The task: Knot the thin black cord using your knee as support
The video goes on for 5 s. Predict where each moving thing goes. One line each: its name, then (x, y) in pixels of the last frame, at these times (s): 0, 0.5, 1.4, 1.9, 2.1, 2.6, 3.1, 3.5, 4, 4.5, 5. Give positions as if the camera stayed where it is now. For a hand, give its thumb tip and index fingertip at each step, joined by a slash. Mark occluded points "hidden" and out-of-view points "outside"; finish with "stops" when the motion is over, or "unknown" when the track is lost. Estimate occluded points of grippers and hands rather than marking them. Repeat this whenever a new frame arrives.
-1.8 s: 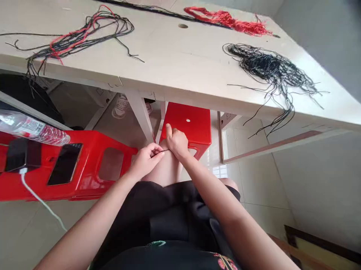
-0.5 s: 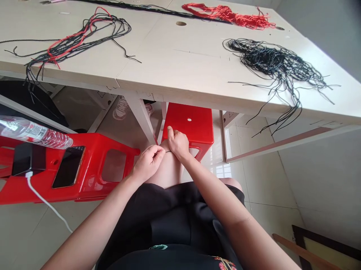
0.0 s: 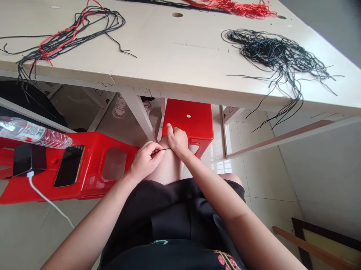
thin black cord: (166, 149) (165, 149) (172, 151) (172, 174) (170, 177) (163, 180) (160, 176) (170, 167) (175, 165) (171, 164) (170, 163)
left hand: (163, 151)/(161, 153) (166, 152)/(164, 148) (164, 152)/(163, 155) (169, 175)/(167, 179) (167, 180)/(166, 184) (158, 182)/(158, 185) (156, 178)/(155, 181) (156, 174)/(154, 177) (162, 167)/(162, 169) (160, 168)/(161, 170) (158, 168)/(158, 171)
right hand: (168, 123)/(168, 137) (169, 123)/(169, 137) (175, 157)/(177, 149) (176, 174)/(175, 178) (175, 176)/(174, 181) (165, 177)/(166, 182) (164, 176)/(164, 180) (200, 159)/(198, 156) (165, 207)/(163, 206) (162, 204)/(160, 201) (162, 203)/(160, 202)

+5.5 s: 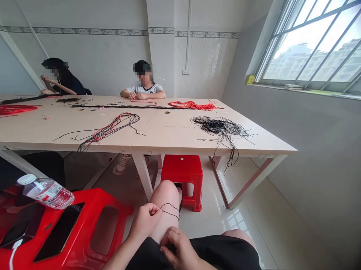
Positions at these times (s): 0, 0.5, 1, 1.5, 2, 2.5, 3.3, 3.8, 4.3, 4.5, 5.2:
thin black cord: (170, 205) (175, 199) (182, 204) (176, 216) (168, 206) (178, 199) (175, 193) (173, 189) (172, 189) (172, 189) (169, 191)
left hand: (159, 210)/(160, 214) (165, 206)/(165, 211) (173, 209)/(173, 215) (165, 215)/(166, 222) (167, 208)/(167, 213) (171, 209)/(170, 212) (171, 195)/(172, 196) (171, 190)/(169, 193) (171, 190)/(168, 192) (171, 191)/(170, 192) (164, 191)/(164, 186)
right hand: (164, 246)/(163, 247) (170, 239)/(169, 242) (183, 185)/(188, 171) (162, 188)/(162, 176) (171, 207)/(166, 202) (186, 192)/(183, 193) (177, 177)/(179, 168) (170, 171)/(176, 167) (168, 171)/(173, 182) stops

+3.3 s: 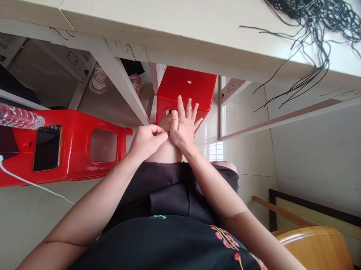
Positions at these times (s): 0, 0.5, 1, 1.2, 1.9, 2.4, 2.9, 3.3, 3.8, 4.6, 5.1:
thin black cord: (169, 133) (166, 128) (165, 127) (165, 127) (161, 129) (161, 130) (160, 133) (160, 136) (160, 133) (167, 131) (169, 130)
left hand: (165, 135)/(165, 137) (164, 130)/(161, 133) (165, 129)/(159, 131) (164, 130)/(163, 131) (154, 130)/(154, 123) (155, 133)/(154, 128) (154, 136)/(153, 137) (156, 143)/(155, 143) (153, 134)/(153, 137) (168, 131)/(168, 132) (167, 130)/(165, 135)
right hand: (174, 112)/(178, 98) (164, 101)/(173, 95) (161, 101)/(168, 117) (162, 102)/(169, 118) (163, 104)/(169, 118) (162, 104)/(169, 118) (162, 105)/(167, 117) (163, 106)/(168, 118) (166, 105)/(169, 120) (167, 102)/(167, 121) (172, 100)/(164, 117)

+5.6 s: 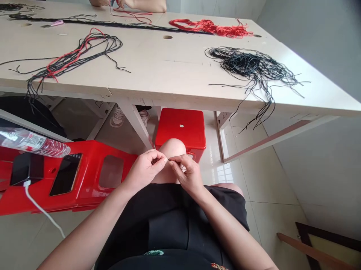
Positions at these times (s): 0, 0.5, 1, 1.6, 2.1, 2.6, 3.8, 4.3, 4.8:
thin black cord: (169, 160) (171, 169) (164, 165) (173, 164) (171, 165) (170, 168) (163, 168) (164, 177) (163, 162)
left hand: (167, 158)/(165, 165) (170, 170)/(168, 175) (160, 165)/(157, 169) (162, 169)/(159, 173) (162, 169)/(161, 173) (159, 174)/(158, 177) (160, 171)/(160, 173) (163, 175)/(160, 181) (160, 162)/(161, 165)
right hand: (171, 163)/(170, 162) (175, 163)/(176, 171) (171, 164)/(171, 166) (168, 217)/(165, 222) (169, 176)/(166, 171) (172, 202)/(173, 209) (156, 185)/(169, 165) (166, 162)/(175, 145) (166, 145)/(171, 131)

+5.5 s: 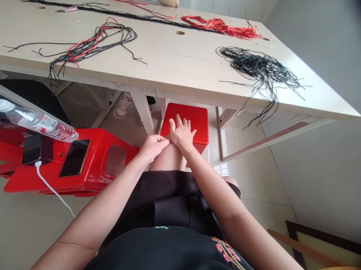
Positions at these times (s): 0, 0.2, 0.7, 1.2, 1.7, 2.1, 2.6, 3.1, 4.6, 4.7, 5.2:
thin black cord: (170, 142) (171, 144) (165, 145) stops
left hand: (168, 142)/(167, 145) (169, 143)/(167, 146) (163, 144)/(160, 148) (161, 145)/(159, 149) (160, 146)/(157, 149) (162, 146)/(159, 150) (162, 146)/(160, 150) (167, 145)/(165, 148) (161, 143)/(161, 148) (161, 143)/(162, 148) (161, 145)/(161, 142)
right hand: (171, 119)/(178, 115) (171, 120)/(178, 118) (164, 122)/(169, 125) (163, 123)/(165, 133) (162, 124)/(165, 134) (164, 124)/(167, 135) (165, 124)/(167, 135) (168, 124)/(171, 135) (166, 124)/(166, 135) (165, 124)/(166, 134) (168, 124)/(170, 134)

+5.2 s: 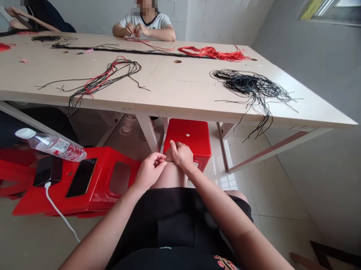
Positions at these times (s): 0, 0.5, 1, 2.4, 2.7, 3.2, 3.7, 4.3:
thin black cord: (170, 161) (169, 162) (166, 164) (164, 166) (166, 166) (153, 174) (146, 174) (149, 174)
left hand: (166, 162)/(165, 158) (164, 161)/(164, 159) (159, 168)/(159, 163) (146, 157)/(133, 137) (159, 164)/(153, 144) (125, 169)/(106, 154) (119, 175)/(105, 158) (145, 185)/(145, 174)
right hand: (171, 141)/(174, 149) (172, 141)/(174, 151) (172, 141)/(174, 151) (170, 141)/(173, 151) (169, 143)/(171, 152) (158, 150)/(161, 158) (149, 152)/(154, 159) (147, 153)/(151, 160)

